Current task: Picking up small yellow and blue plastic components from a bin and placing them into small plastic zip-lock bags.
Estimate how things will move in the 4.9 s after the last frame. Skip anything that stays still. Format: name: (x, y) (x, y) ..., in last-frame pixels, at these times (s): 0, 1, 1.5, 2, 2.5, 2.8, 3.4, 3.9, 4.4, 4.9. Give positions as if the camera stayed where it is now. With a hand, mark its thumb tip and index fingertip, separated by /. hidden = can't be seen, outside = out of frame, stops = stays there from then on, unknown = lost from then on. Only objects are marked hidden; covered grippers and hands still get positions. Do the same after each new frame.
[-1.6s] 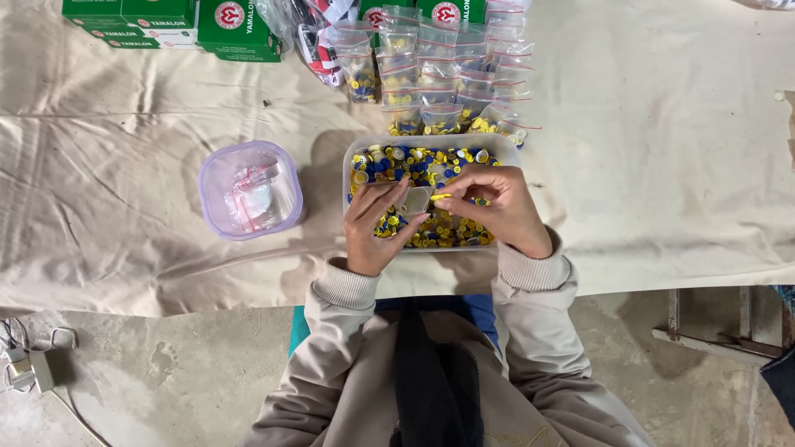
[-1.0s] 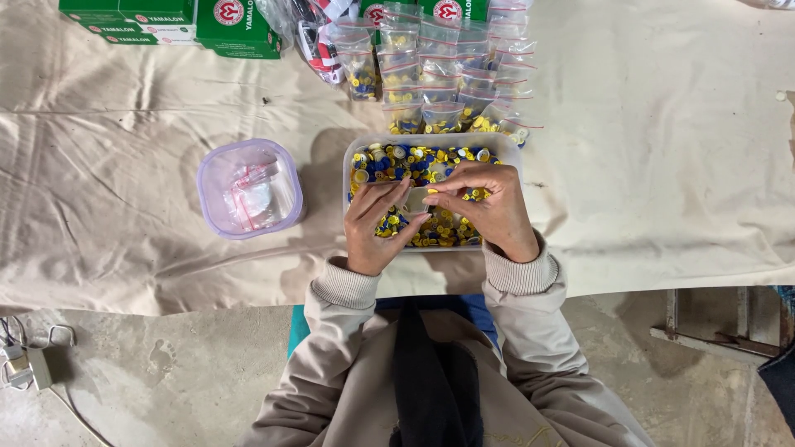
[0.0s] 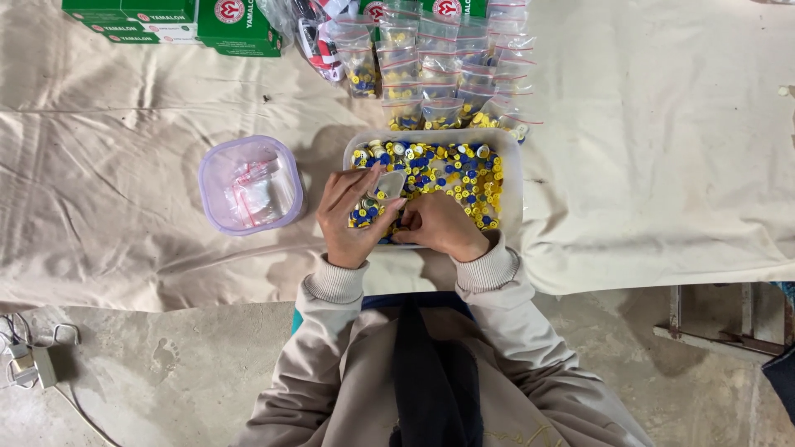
small clear zip-lock bag: (379, 197) (405, 205) (403, 204) (402, 204) (402, 206) (399, 207) (393, 202) (393, 203) (395, 204) (401, 205)
pinch of yellow and blue plastic components: hidden (445, 187) (425, 190) (424, 189) (412, 196) hidden hidden hidden hidden hidden
pinch of yellow and blue plastic components: hidden hidden hidden hidden hidden hidden hidden hidden (426, 195) (442, 188)
left hand: (401, 196)/(379, 165) (424, 207)/(410, 176) (423, 207)/(409, 177) (423, 207)/(407, 177) (423, 206)/(409, 177) (421, 206)/(408, 178) (412, 201)/(392, 171) (414, 201)/(395, 171) (414, 202)/(399, 174) (420, 205)/(406, 177)
right hand: (389, 236)/(407, 228) (448, 193)/(446, 179) (431, 190)/(427, 175) (426, 191)/(424, 175) (416, 187)/(417, 166) (409, 183)/(412, 165) (426, 200)/(422, 195) (404, 215)/(411, 216) (424, 200)/(423, 190) (441, 197)/(439, 183)

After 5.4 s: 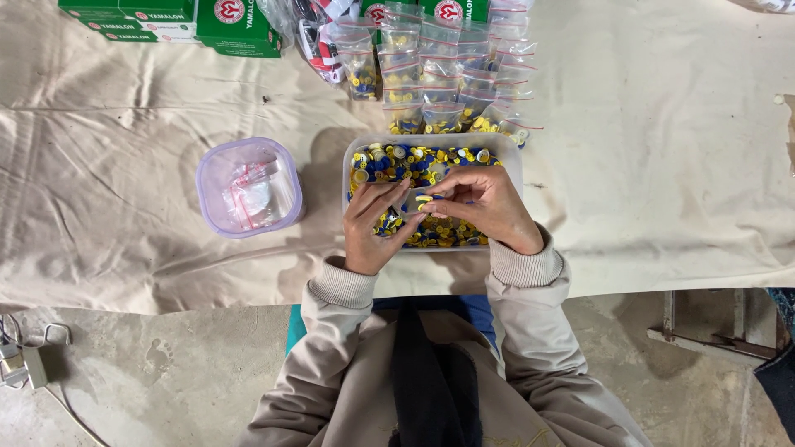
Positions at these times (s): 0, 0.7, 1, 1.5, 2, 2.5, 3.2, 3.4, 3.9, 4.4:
right hand: (426, 208)/(424, 193) (426, 209)/(426, 192) (427, 203)/(425, 190) (425, 203)/(423, 192) (422, 198)/(422, 186) (413, 194)/(411, 183) (400, 221)/(402, 150) (422, 195)/(432, 144) (412, 227)/(417, 217) (432, 191)/(431, 182)

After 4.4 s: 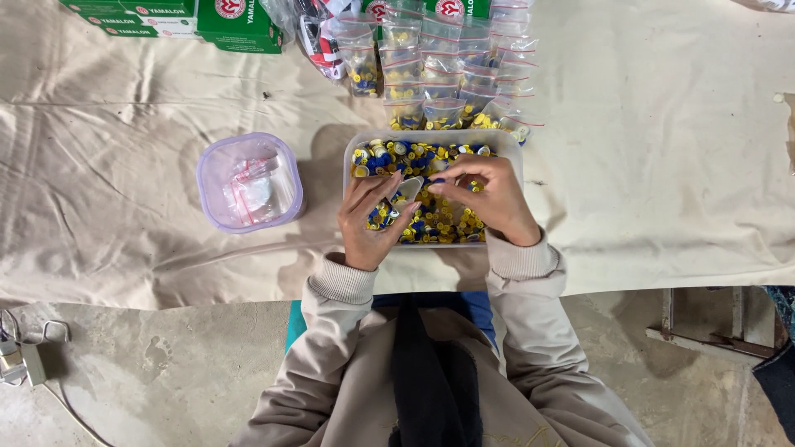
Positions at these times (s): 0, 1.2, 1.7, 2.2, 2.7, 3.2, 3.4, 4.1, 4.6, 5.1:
pinch of yellow and blue plastic components: hidden hidden hidden (444, 182) (427, 186) (424, 188) (421, 189) (423, 188) hidden hidden
right hand: (433, 187)/(431, 178) (417, 218)/(416, 211) (400, 232)/(406, 228) (447, 186)/(447, 174) (427, 192)/(426, 179) (423, 193)/(422, 182) (424, 191)/(420, 182) (423, 189)/(417, 182) (431, 205)/(429, 198) (413, 224)/(420, 219)

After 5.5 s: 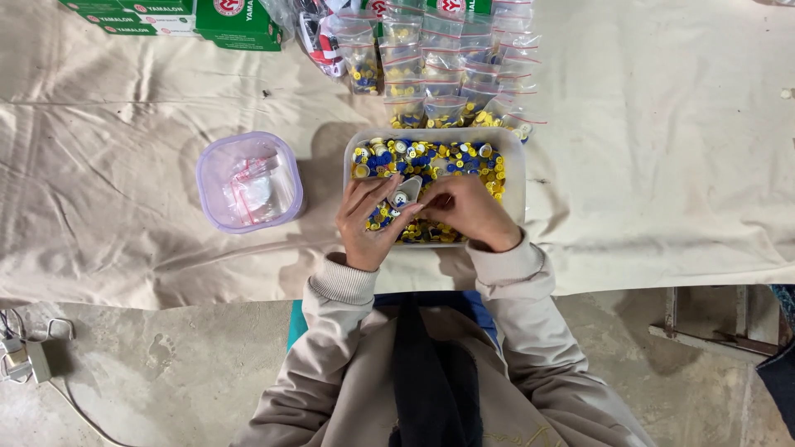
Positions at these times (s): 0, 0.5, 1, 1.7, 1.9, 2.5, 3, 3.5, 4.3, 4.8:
pinch of yellow and blue plastic components: hidden (439, 182) (424, 189) (427, 191) (426, 192) (426, 195) (422, 196) hidden hidden hidden
right hand: (419, 210)/(417, 205) (439, 191)/(439, 174) (420, 194)/(421, 178) (421, 198)/(424, 183) (420, 198)/(423, 184) (419, 199)/(421, 188) (419, 196)/(415, 188) (421, 196)/(418, 172) (420, 207)/(415, 200) (443, 194)/(438, 180)

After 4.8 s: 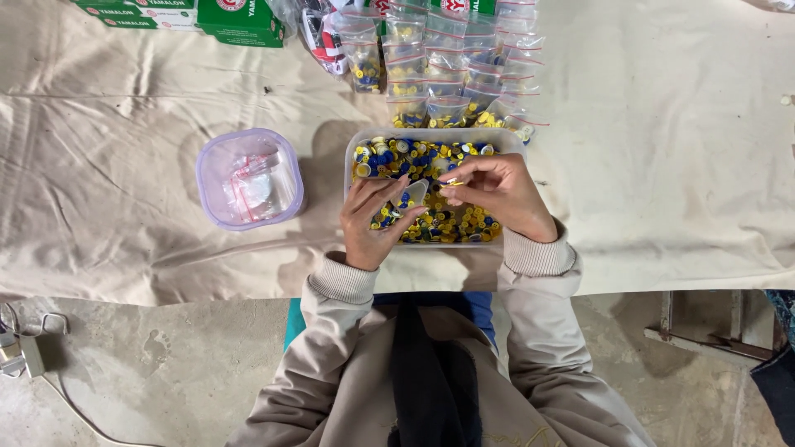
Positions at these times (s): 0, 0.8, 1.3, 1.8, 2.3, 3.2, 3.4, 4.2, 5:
pinch of yellow and blue plastic components: (450, 184) (422, 185) (428, 193) (418, 189) (412, 190) (410, 186) (416, 187) hidden hidden
right hand: (446, 194)/(441, 180) (413, 194)/(408, 173) (420, 198)/(408, 183) (414, 193)/(399, 178) (414, 193)/(395, 182) (410, 184)/(392, 181) (408, 188)/(399, 177) (420, 220)/(418, 204) (436, 190)/(434, 171)

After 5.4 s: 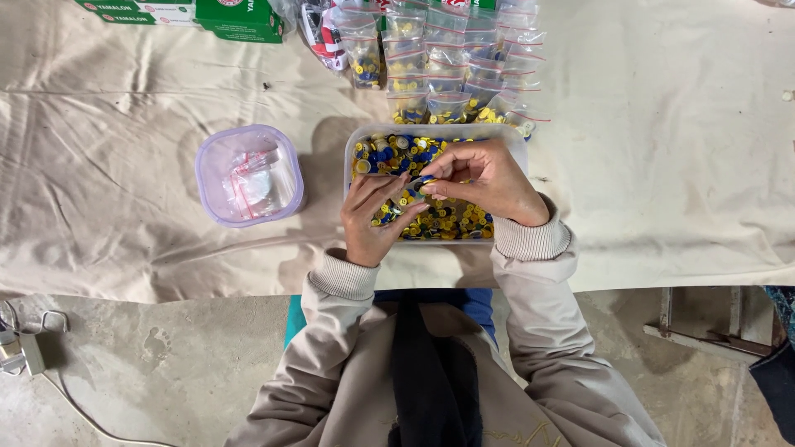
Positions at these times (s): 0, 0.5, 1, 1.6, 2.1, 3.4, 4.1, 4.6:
right hand: (427, 190)/(424, 176) (425, 188)/(423, 173) (422, 195)/(412, 179) (424, 191)/(408, 177) (418, 185)/(410, 175) (416, 229)/(422, 216) (439, 185)/(438, 172) (423, 191)/(423, 176)

